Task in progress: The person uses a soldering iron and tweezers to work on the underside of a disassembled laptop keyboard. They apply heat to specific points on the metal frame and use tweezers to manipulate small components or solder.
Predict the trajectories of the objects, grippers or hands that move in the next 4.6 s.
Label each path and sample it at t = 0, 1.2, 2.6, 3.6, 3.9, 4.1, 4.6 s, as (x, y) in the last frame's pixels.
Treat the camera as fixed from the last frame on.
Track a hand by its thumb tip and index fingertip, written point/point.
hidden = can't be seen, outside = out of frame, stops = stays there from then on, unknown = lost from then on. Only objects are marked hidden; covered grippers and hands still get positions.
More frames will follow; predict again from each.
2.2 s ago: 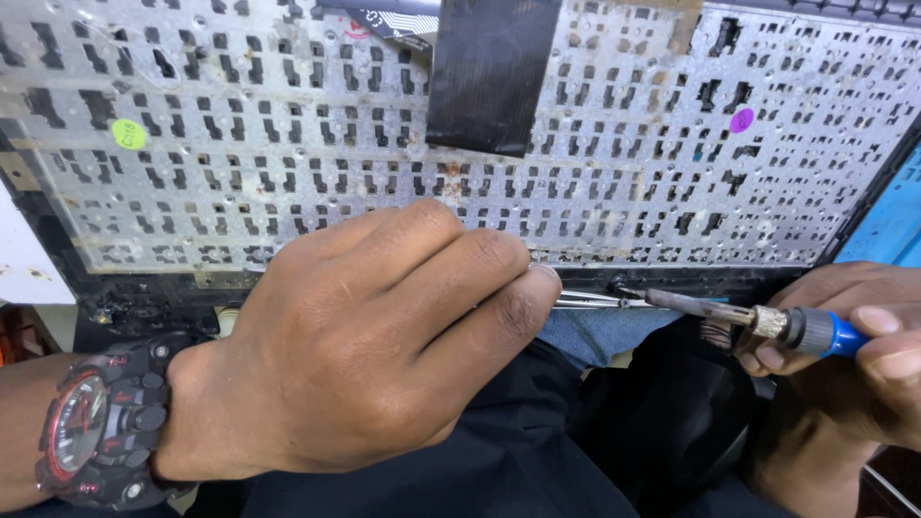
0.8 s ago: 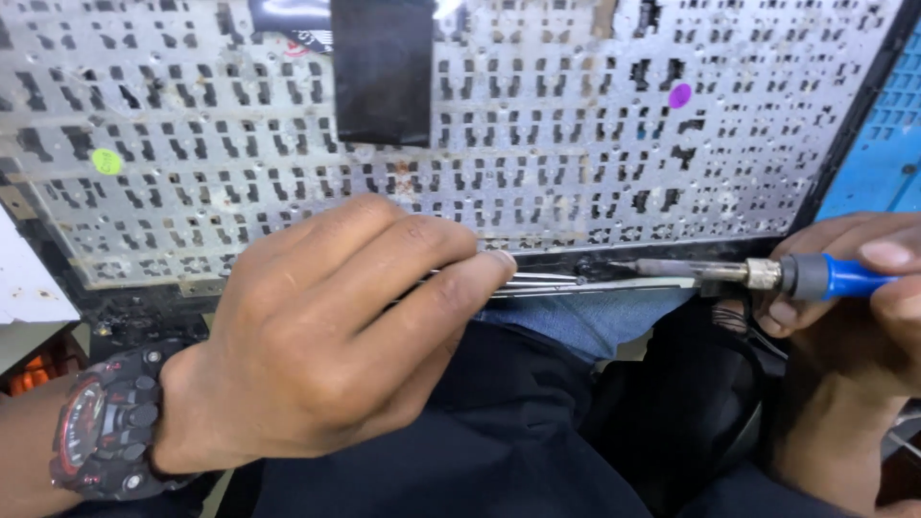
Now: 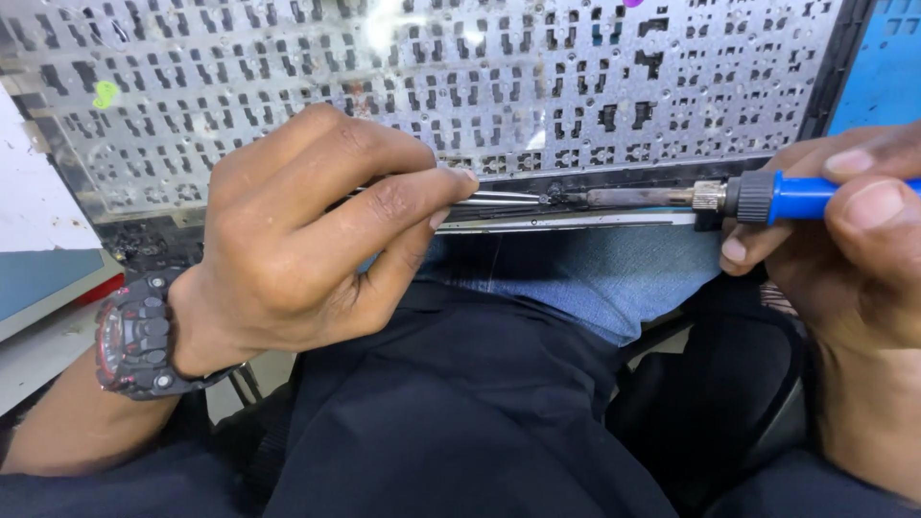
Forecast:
blue-handled soldering iron: (784, 199) (794, 204) (835, 184) (811, 182) (812, 181) (811, 180) (838, 197)
metal tweezers: (475, 199) (474, 201) (452, 209) stops
left hand: (436, 202)/(464, 184) (442, 202)/(461, 182) (414, 195)/(432, 195) stops
right hand: (852, 194)/(834, 167) (855, 223)/(831, 176) (884, 195)/(857, 148) (839, 202)/(843, 164) (845, 191)/(845, 154) (844, 185)/(842, 150) (875, 197)/(863, 162)

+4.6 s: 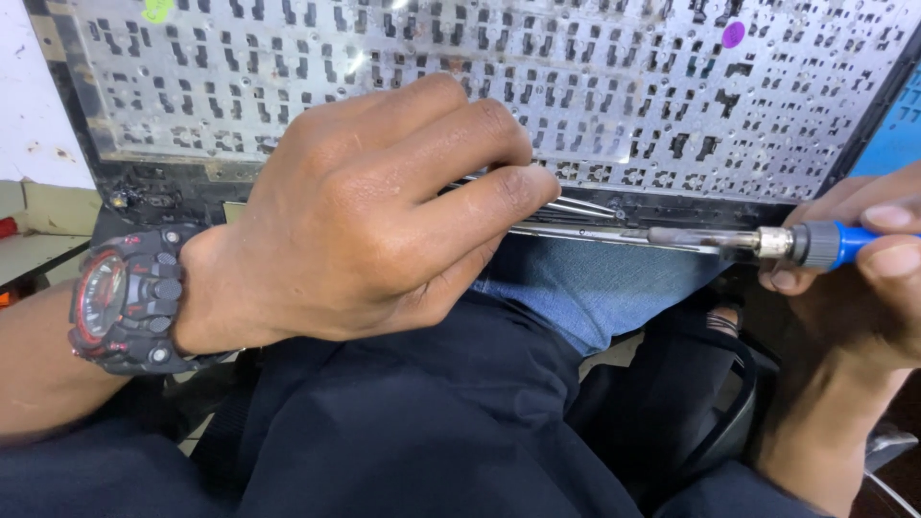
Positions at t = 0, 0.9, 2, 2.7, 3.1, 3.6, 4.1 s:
blue-handled soldering iron: (848, 245) (854, 233) (846, 236) (845, 236) (840, 234) (831, 235) (876, 238)
left hand: (529, 182)/(532, 185) (522, 179)/(526, 191) (529, 183)/(525, 190) (525, 180)/(527, 188) (524, 179)/(523, 187) (527, 188)/(530, 194) (528, 202)/(549, 195)
right hand: (878, 249)/(875, 218) (889, 230)/(849, 239) (914, 257)/(847, 227) (920, 265)/(859, 212) (918, 258)/(860, 204) (909, 270)/(865, 210) (904, 273)/(886, 222)

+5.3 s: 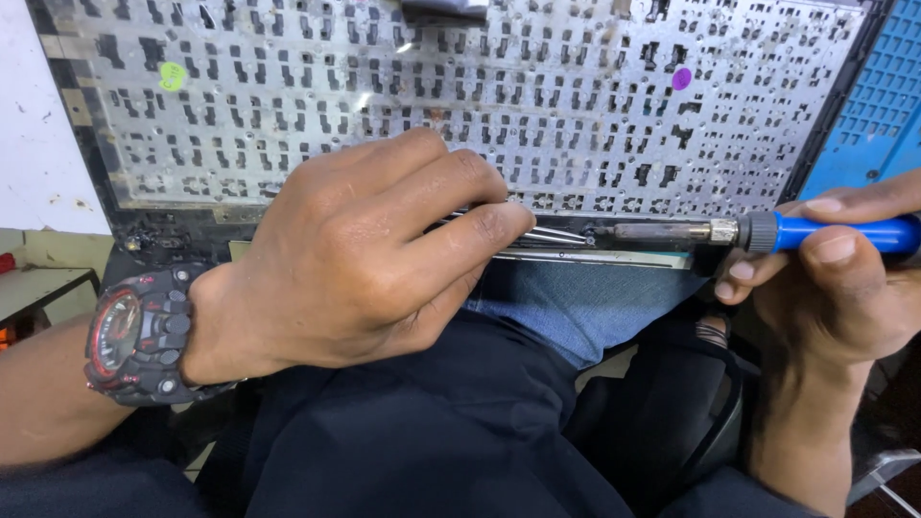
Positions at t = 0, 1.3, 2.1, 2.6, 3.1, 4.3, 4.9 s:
blue-handled soldering iron: (790, 233) (796, 257) (787, 257) (784, 261) (783, 256) (787, 251) (792, 245)
right hand: (827, 234)/(823, 213) (815, 284)/(824, 255) (803, 290)/(811, 265) (801, 289)/(809, 267) (803, 287)/(810, 260) (813, 284)/(812, 253) (820, 271)/(813, 232)

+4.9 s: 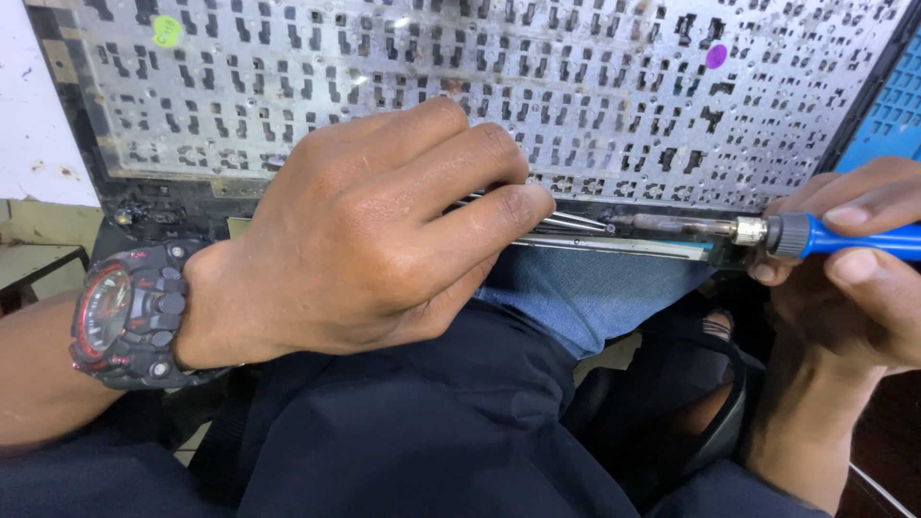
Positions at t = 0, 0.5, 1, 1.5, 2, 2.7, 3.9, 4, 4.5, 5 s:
blue-handled soldering iron: (817, 236) (822, 230) (813, 230) (818, 241) (811, 239) (817, 241) (870, 254) stops
metal tweezers: (555, 217) (555, 218) (555, 218) (554, 218) (554, 218) (547, 220) (580, 255) (585, 254) (580, 250) (579, 245)
left hand: (526, 194)/(518, 203) (524, 192)/(520, 204) (523, 192)/(519, 203) (525, 191)/(517, 205) (521, 189)/(520, 206) (498, 184)/(511, 205) (539, 243)/(546, 228) (550, 234)/(549, 226) (550, 224)/(542, 224) (553, 232)/(546, 218)
right hand: (846, 264)/(841, 223) (847, 251)/(848, 216) (845, 255)/(843, 215) (848, 266)/(844, 228) (843, 264)/(841, 229) (839, 277)/(842, 240) (898, 264)/(887, 244) stops

